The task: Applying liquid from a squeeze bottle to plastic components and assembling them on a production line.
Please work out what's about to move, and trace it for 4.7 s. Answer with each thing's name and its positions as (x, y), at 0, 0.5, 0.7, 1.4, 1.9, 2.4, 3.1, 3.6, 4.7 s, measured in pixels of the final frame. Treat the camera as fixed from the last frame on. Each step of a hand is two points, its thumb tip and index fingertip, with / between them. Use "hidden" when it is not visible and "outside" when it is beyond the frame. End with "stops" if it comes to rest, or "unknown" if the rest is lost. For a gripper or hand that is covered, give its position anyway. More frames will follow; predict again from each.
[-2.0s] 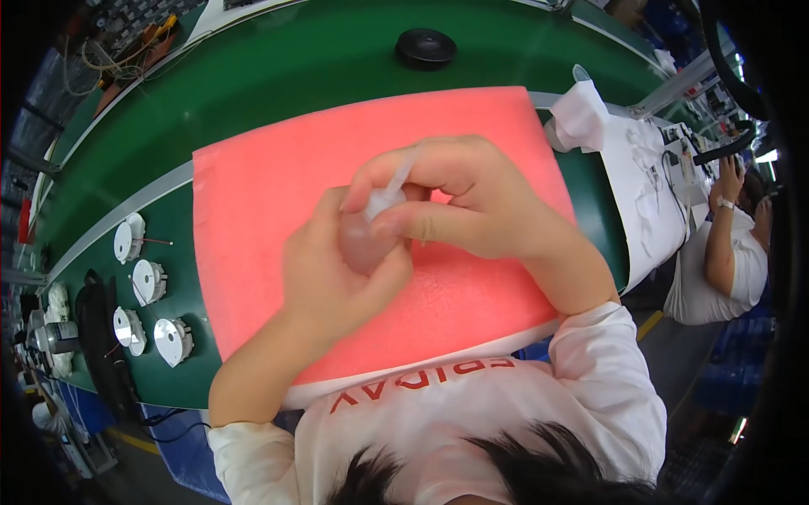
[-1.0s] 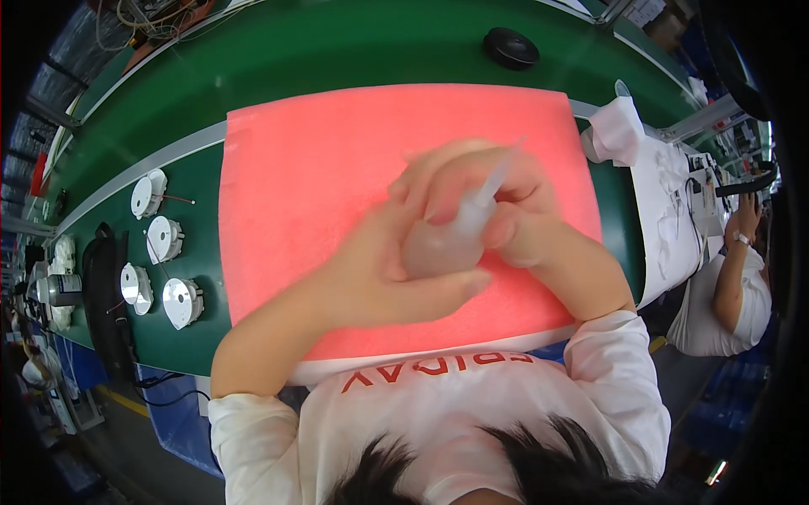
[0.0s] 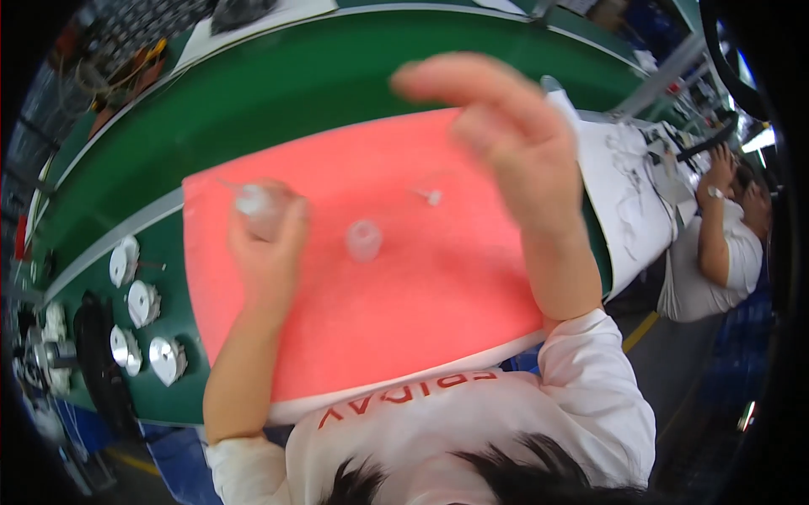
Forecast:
squeeze bottle with liquid: (262, 211) (246, 189) (249, 197) stops
empty translucent squeeze bottle: (364, 240) (364, 240) (364, 240) (343, 233) (354, 279) (373, 325) (364, 248) (373, 295) (382, 290)
white wiping cloth: hidden (617, 142) (623, 146) (590, 70) (390, 235) (396, 273) (375, 225) (399, 255) (408, 251)
left hand: (303, 206)/(282, 186) (263, 178)/(233, 161) (252, 208)/(213, 189) (364, 251)/(345, 212) (386, 311)/(378, 248) (373, 361)/(412, 328) (357, 268)/(331, 223) (389, 349)/(427, 317) (413, 352)/(435, 316)
right hand: (468, 126)/(420, 85) (639, 129)/(641, 120) (618, 161)/(617, 154) (620, 70)/(592, 45) (390, 284)/(364, 251) (414, 329)/(384, 289) (334, 212)/(371, 216) (375, 253)/(404, 247) (384, 241)/(409, 235)

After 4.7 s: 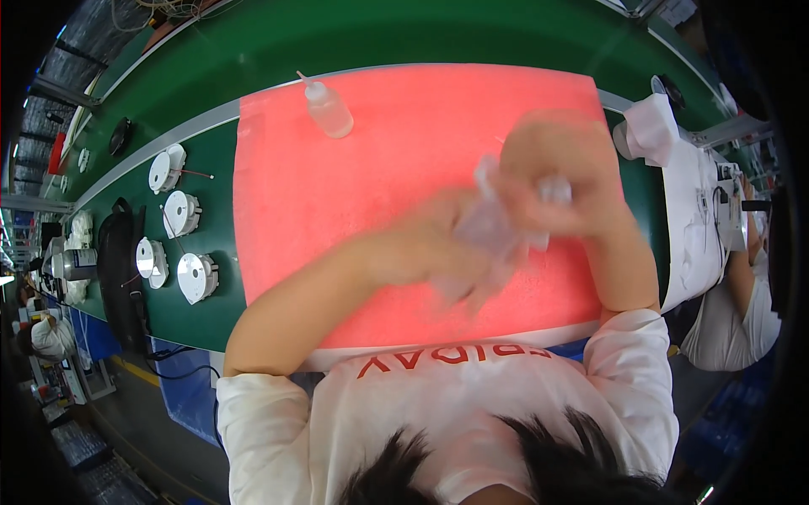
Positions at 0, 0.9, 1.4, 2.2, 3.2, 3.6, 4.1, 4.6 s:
empty translucent squeeze bottle: (478, 237) (465, 213) (469, 247) (456, 217) (478, 214) (447, 169) (458, 210) (454, 212)
white nozzle cap: (523, 155) (523, 155) (523, 155) (523, 155) (523, 155) (523, 155) (514, 150) (512, 136)
white wiping cloth: (521, 202) (497, 197) (538, 200) (520, 174) hidden hidden hidden hidden
left hand: (498, 314)/(521, 280) (464, 226)/(462, 182) (471, 283)/(502, 240) (484, 240)/(465, 187) (454, 193)/(448, 168) (470, 186)/(451, 145) (479, 236)/(466, 175) (469, 243)/(472, 184)
right hand: (494, 185)/(522, 186) (478, 177)/(499, 185) (513, 156)/(547, 166) (527, 87)/(495, 140) unknown

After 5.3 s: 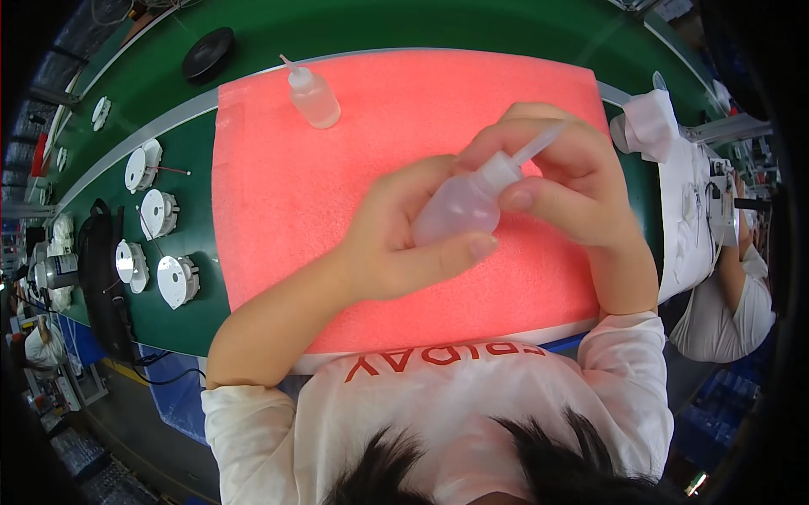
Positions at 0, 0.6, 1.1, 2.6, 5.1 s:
empty translucent squeeze bottle: (456, 212) (456, 205) (462, 214) (450, 224) (646, 178)
white nozzle cap: (507, 167) (501, 167) (505, 173) (481, 173) hidden
left hand: (483, 242)/(485, 190) (468, 214)/(446, 156) (487, 225)/(488, 194) (492, 259)/(487, 240) unknown
right hand: (506, 209)/(479, 150) (497, 185)/(470, 149) (506, 180)/(467, 147) (509, 204)/(445, 176) (664, 160)/(662, 159)

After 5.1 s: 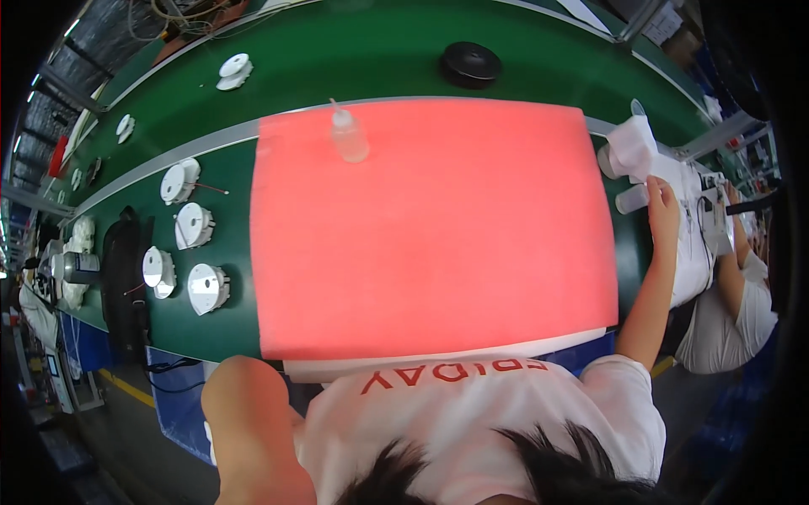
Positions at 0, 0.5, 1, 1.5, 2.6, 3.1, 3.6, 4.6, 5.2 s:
squeeze bottle with liquid: (349, 138) (349, 138) (349, 138) (349, 138) (469, 246) (467, 255) (470, 275) (515, 130) (548, 118)
white wiping cloth: hidden hidden (676, 209) (716, 161) (579, 112) (510, 204) hidden hidden hidden
white plastic component with wire: (234, 71) (234, 71) (234, 71) (234, 71) (234, 71) (234, 71) (234, 71) (234, 71) (409, 22)
right hand: (652, 179)/(650, 179) (659, 216)/(671, 212) (674, 215)/(682, 207) (717, 165)/(715, 162) (572, 107)/(565, 80) (502, 226)/(492, 190) (735, 159)/(739, 159) (490, 161)/(501, 106) (555, 120)/(519, 98)

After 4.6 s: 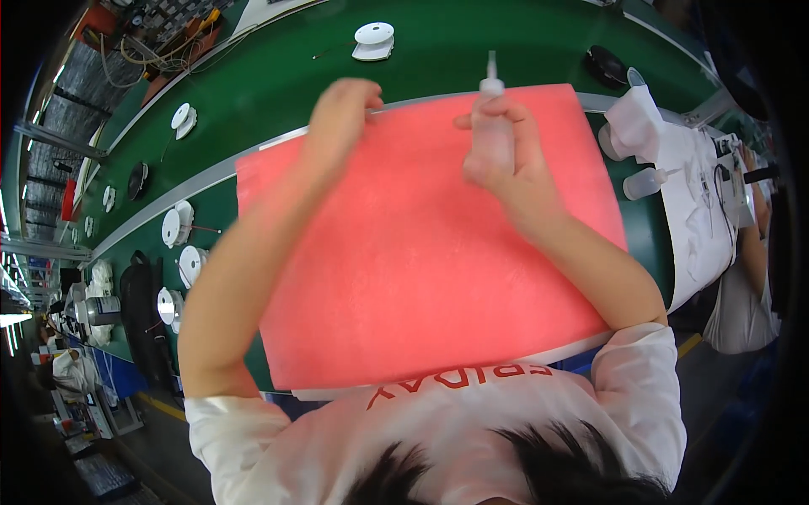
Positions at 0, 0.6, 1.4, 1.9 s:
squeeze bottle with liquid: (492, 136) (522, 148) (581, 155) (564, 245)
white plastic component with wire: (373, 40) (378, 21) (349, 130) (373, 173)
left hand: (365, 90)/(374, 90) (370, 24)/(365, 29) (357, 129)/(352, 127) (407, 223)/(386, 168)
right hand: (470, 173)/(476, 108) (532, 124)/(493, 96) (517, 168)/(526, 156) (457, 279)/(457, 150)

